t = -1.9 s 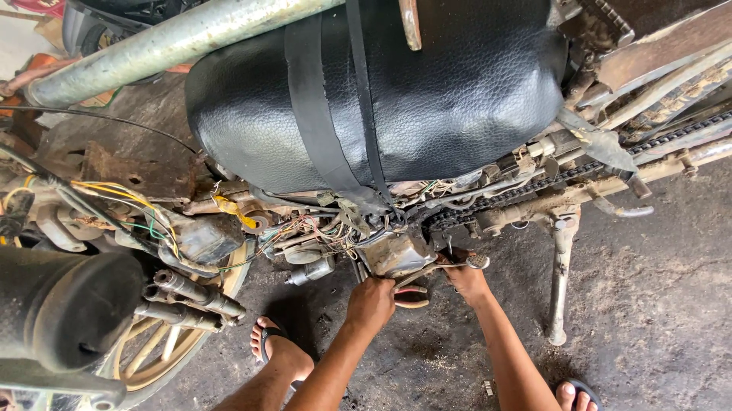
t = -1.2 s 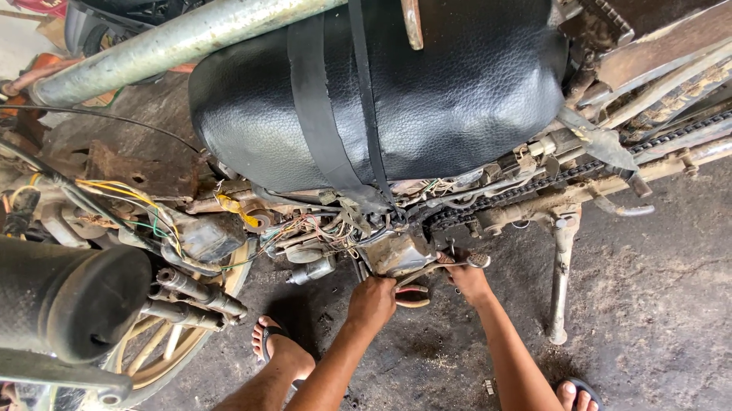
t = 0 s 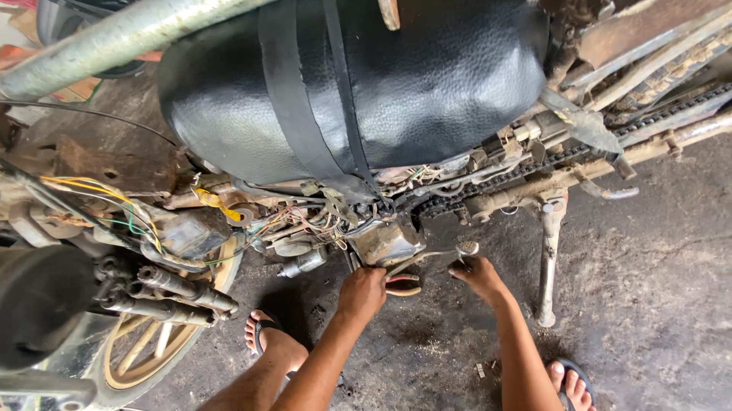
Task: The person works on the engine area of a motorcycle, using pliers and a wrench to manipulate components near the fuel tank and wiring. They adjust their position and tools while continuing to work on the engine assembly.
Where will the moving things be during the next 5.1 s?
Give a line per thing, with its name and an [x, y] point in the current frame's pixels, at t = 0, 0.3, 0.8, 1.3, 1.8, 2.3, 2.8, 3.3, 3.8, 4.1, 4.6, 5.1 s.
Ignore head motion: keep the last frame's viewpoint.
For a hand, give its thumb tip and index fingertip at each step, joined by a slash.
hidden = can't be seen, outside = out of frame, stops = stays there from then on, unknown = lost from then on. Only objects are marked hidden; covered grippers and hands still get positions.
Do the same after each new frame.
small combination wrench: hidden [460, 288] [425, 270] [418, 272] [417, 273] [416, 278] [431, 281] [455, 311] stops
all-metal hammer: hidden hidden hidden hidden hidden hidden hidden hidden hidden [362, 321] [426, 328] [459, 263]
left hand: [383, 278]/[384, 274] [382, 280]/[381, 272] [385, 273]/[382, 268] [384, 272]/[381, 265] [387, 273]/[385, 269] [378, 276]/[381, 273] [351, 331]/[344, 329] [337, 295]/[328, 285] [355, 276]/[356, 269] [368, 307]/[362, 286] [380, 335]/[376, 315] [384, 315]/[374, 288]
right hand: [451, 271]/[454, 263] [455, 257]/[459, 260] [420, 244]/[421, 244] [422, 244]/[420, 252] [420, 249]/[419, 253] [418, 250]/[417, 252] [432, 276]/[442, 279] [396, 307]/[398, 302] [392, 322]/[386, 315] [400, 308]/[402, 285] [427, 334]/[431, 329] [462, 269]/[452, 265]

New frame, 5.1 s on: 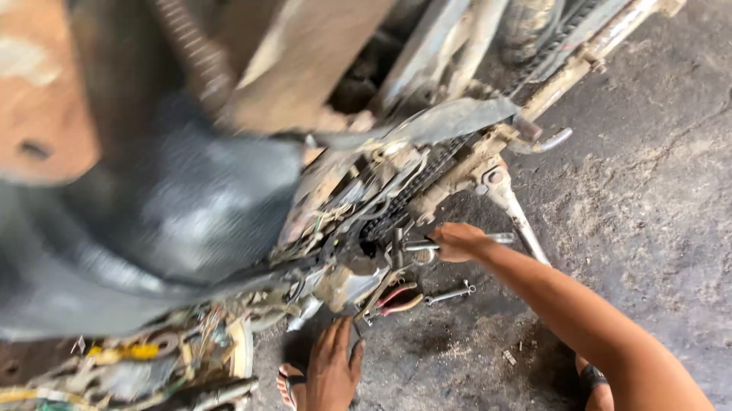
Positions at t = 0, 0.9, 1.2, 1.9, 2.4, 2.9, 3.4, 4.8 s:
metal gear shift lever: [389, 280] [397, 274] stops
all-metal hammer: [440, 243] [434, 247] [431, 243] [437, 244] [441, 262] [442, 259] [433, 247] [441, 267]
left hand: [362, 341]/[344, 316] [367, 318]/[363, 307] [370, 317]/[360, 309] [370, 313]/[350, 315] [369, 310]/[350, 312] [364, 314]/[342, 323] [365, 311]/[349, 331] [372, 325]/[358, 329]
right hand: [444, 250]/[435, 247] [432, 253]/[431, 252] [427, 245]/[424, 245] [435, 247]/[434, 247] [443, 268]/[444, 275] [444, 267]/[439, 262] [430, 254]/[431, 253] [434, 271]/[438, 267]

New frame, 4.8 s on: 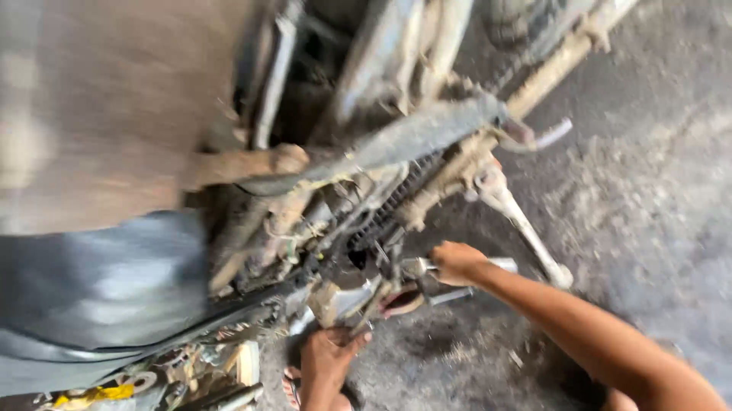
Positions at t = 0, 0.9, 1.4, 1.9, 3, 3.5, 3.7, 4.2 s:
metal gear shift lever: [383, 291] [382, 297] [385, 297] [430, 345] [504, 313] stops
all-metal hammer: [440, 266] [431, 274] [439, 270] [433, 249] [459, 268] stops
left hand: [369, 337]/[356, 340] [367, 343]/[352, 340] [362, 339]/[359, 341] [398, 359]/[393, 349] [341, 337]/[335, 339] [314, 299]/[319, 293] [312, 299]/[315, 289] [360, 313]/[360, 316]
right hand: [433, 271]/[438, 266] [427, 281]/[430, 264] [438, 271]/[443, 276] [433, 256]/[431, 251] [403, 345]/[406, 326] [421, 364]/[425, 357] [421, 371]/[430, 366] [408, 350]/[413, 335]

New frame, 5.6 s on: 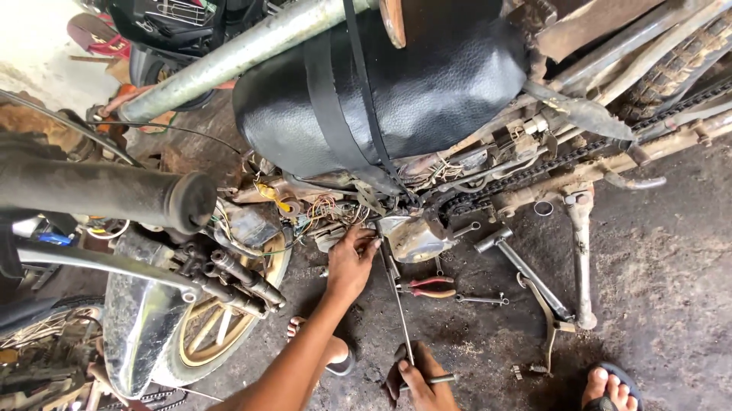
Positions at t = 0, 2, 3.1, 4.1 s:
long T-handle socket wrench: [399, 311] [398, 313] [395, 315] [388, 322]
right hand: [402, 362]/[398, 360] [396, 327]/[399, 332] [395, 318]/[393, 322] [400, 371]/[403, 363]

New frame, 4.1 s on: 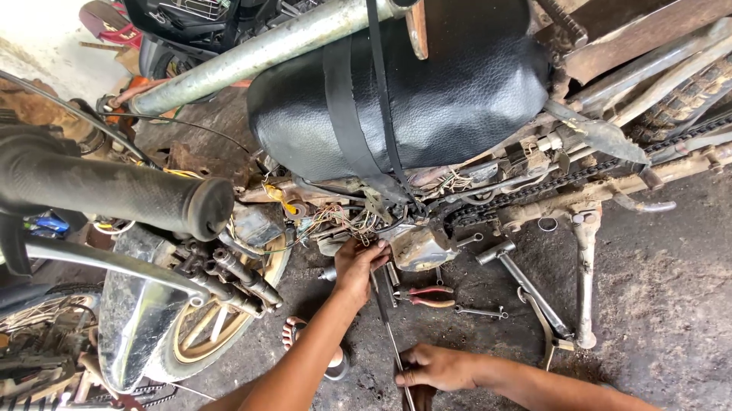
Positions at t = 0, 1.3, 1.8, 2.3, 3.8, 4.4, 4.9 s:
long T-handle socket wrench: [388, 329] [404, 320] [407, 318] [409, 315] [400, 322] [400, 329] [424, 339]
right hand: [397, 379]/[400, 371] [395, 346]/[395, 338] [401, 333]/[409, 320] [407, 336]/[404, 338] [398, 337]/[396, 343] [396, 348]/[398, 354] [422, 388]/[425, 392]

